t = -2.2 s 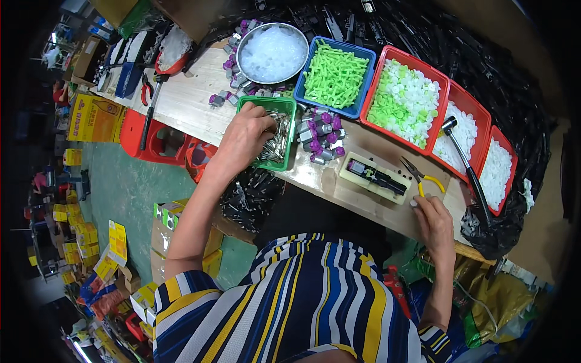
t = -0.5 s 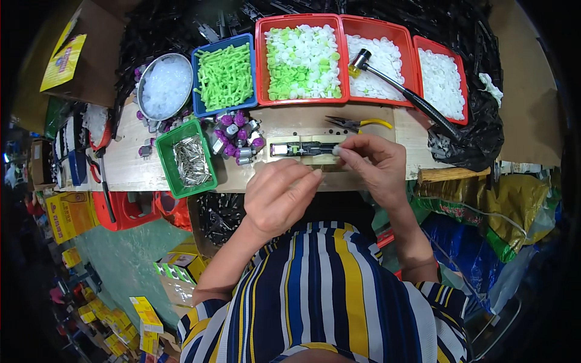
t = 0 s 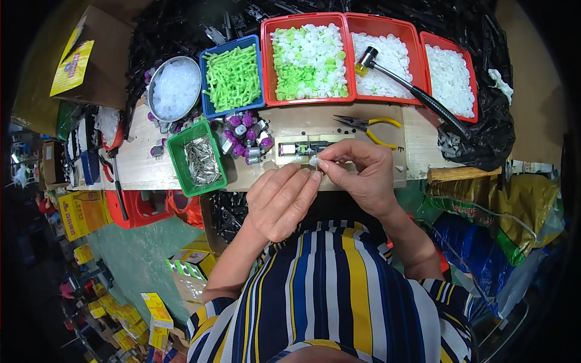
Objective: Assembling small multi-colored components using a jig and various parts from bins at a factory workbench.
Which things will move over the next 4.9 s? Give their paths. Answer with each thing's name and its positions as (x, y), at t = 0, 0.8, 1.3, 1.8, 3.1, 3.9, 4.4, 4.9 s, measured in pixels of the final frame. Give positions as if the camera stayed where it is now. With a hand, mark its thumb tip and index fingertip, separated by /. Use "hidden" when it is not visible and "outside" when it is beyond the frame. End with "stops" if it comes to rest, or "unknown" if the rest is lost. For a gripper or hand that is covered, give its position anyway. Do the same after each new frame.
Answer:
small white plastic gear: (314, 162) (315, 172) (316, 171) (322, 152) (318, 150) (316, 147) (315, 147) (309, 154)
thin metal pin: hidden (313, 176) (315, 174) (323, 155) hidden (316, 148) (315, 149) hidden
left hand: (310, 185)/(316, 172) (317, 185)/(307, 155) (318, 183)/(312, 160) (315, 179)/(307, 151) (317, 171)/(316, 152) (317, 171)/(317, 152) (316, 169)/(314, 153) (310, 170)/(311, 156)
right hand: (321, 166)/(319, 158) (325, 174)/(322, 167) (324, 177)/(321, 170) (332, 162)/(329, 156) (328, 149)/(325, 142) (343, 143)/(337, 132) (330, 151)/(323, 140) (330, 158)/(314, 145)

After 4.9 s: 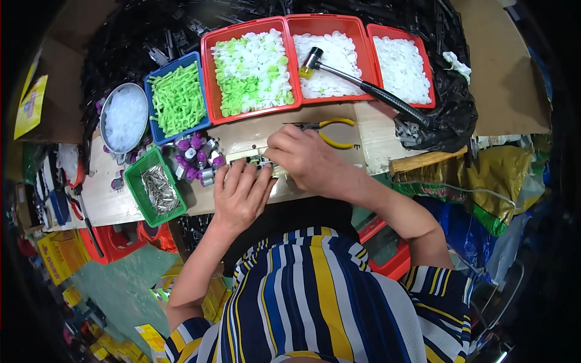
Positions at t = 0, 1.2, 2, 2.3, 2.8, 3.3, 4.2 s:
left hand: (270, 179)/(268, 166) (273, 180)/(273, 167) (271, 183)/(272, 168) (272, 182)/(273, 166) (273, 182)/(273, 167) (275, 182)/(275, 167) (247, 182)/(249, 166)
right hand: (288, 165)/(270, 154) (295, 157)/(272, 151) (279, 166)/(279, 158) (278, 163)/(281, 155) (279, 163)/(274, 153) (284, 167)/(275, 151) (390, 134)/(397, 122)

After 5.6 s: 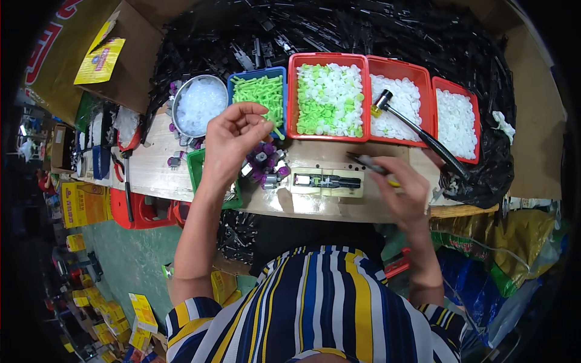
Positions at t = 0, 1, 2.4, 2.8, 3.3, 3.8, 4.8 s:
green plastic rod: (276, 131) hidden (291, 161) (294, 170) (307, 174) (312, 183) (331, 180)
gray plastic sleeve: (370, 164) (351, 168) (312, 167) (305, 171) (318, 172) (322, 182) (345, 182)
left hand: (270, 124)/(268, 110) (201, 117)/(202, 109) (282, 167)/(280, 151) (289, 167)/(292, 164) (300, 170)/(299, 165) (308, 176)/(309, 171) (326, 201)/(326, 187)
right hand: (376, 173)/(378, 160) (356, 174)/(355, 164) (322, 173)/(319, 162) (327, 183)/(314, 170) (324, 190)/(324, 165) (331, 196)/(334, 178) (356, 194)/(359, 182)

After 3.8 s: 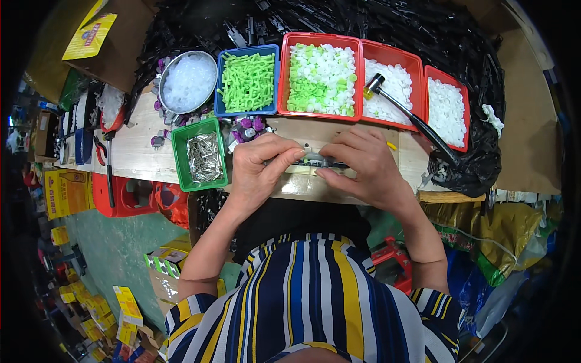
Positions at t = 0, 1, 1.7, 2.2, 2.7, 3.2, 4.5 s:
green plastic rod: (303, 160) (322, 160) (326, 161) hidden hidden hidden (322, 162)
gray plastic sleeve: (314, 159) (336, 163) (338, 163) (333, 161) (336, 162) stops
left hand: (299, 153)/(300, 148) (315, 182)/(316, 167) (316, 177)/(318, 162) (317, 167)/(322, 157) (318, 167)/(321, 157) (318, 167)/(322, 157) (287, 170)/(290, 160)
right hand: (323, 174)/(327, 155) (346, 176)/(350, 163) (343, 175)/(345, 158) (344, 176)/(347, 160) (345, 174)/(349, 159) (345, 174)/(348, 161) (414, 33)/(416, 25)

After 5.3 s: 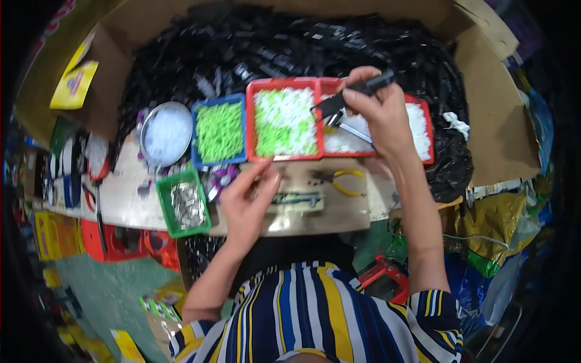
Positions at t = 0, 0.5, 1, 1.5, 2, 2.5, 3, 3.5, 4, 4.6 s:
long black plastic cover: (354, 94) (295, 179) (293, 196) (287, 196) (290, 197) (290, 197) (300, 187) (289, 198) (329, 178) (327, 196)
left hand: (276, 180)/(272, 161) (264, 180)/(269, 175) (243, 201)/(234, 185) (257, 212)/(254, 199) (275, 214)/(274, 201) (274, 214)/(274, 202) (266, 216)/(268, 206) (268, 219)/(269, 208) (290, 205)/(291, 194) (292, 200)/(292, 194)
right hand: (345, 94)/(347, 83) (314, 188)/(307, 161) (302, 205)/(300, 188) (299, 205)/(296, 188) (297, 205)/(295, 185) (296, 207)/(295, 189) (306, 195)/(307, 177) (297, 206)/(295, 189) (334, 190)/(338, 173) (331, 206)/(332, 187)

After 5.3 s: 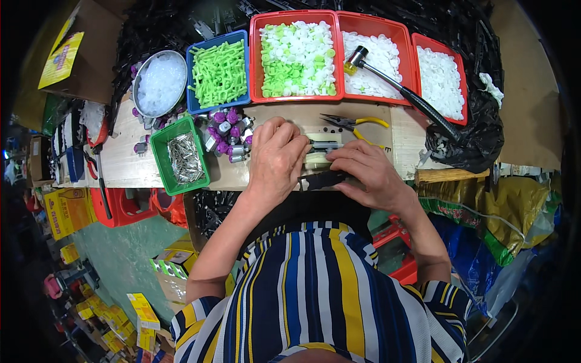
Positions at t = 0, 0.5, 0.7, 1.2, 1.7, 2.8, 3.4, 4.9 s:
long black plastic cover: (327, 180) (325, 182) (333, 157) (300, 146) (298, 146) (305, 143) stops
black-handled mallet: (402, 91) (402, 91) (402, 91) (402, 91) (402, 91) (399, 86) (375, 156) (337, 147)
left hand: (305, 149)/(304, 142) (305, 148)/(303, 141) (295, 150)/(295, 137) (251, 165)/(249, 153) (276, 169)/(276, 155) (305, 164)/(301, 145) (301, 161)/(300, 143) (315, 172)/(314, 155)
right hand: (342, 188)/(337, 168) (342, 189)/(337, 170) (346, 171)/(345, 150) (312, 156)/(309, 136) (309, 157)/(307, 138) (401, 87)/(407, 78) (377, 164)/(376, 149) (345, 151)/(326, 128)

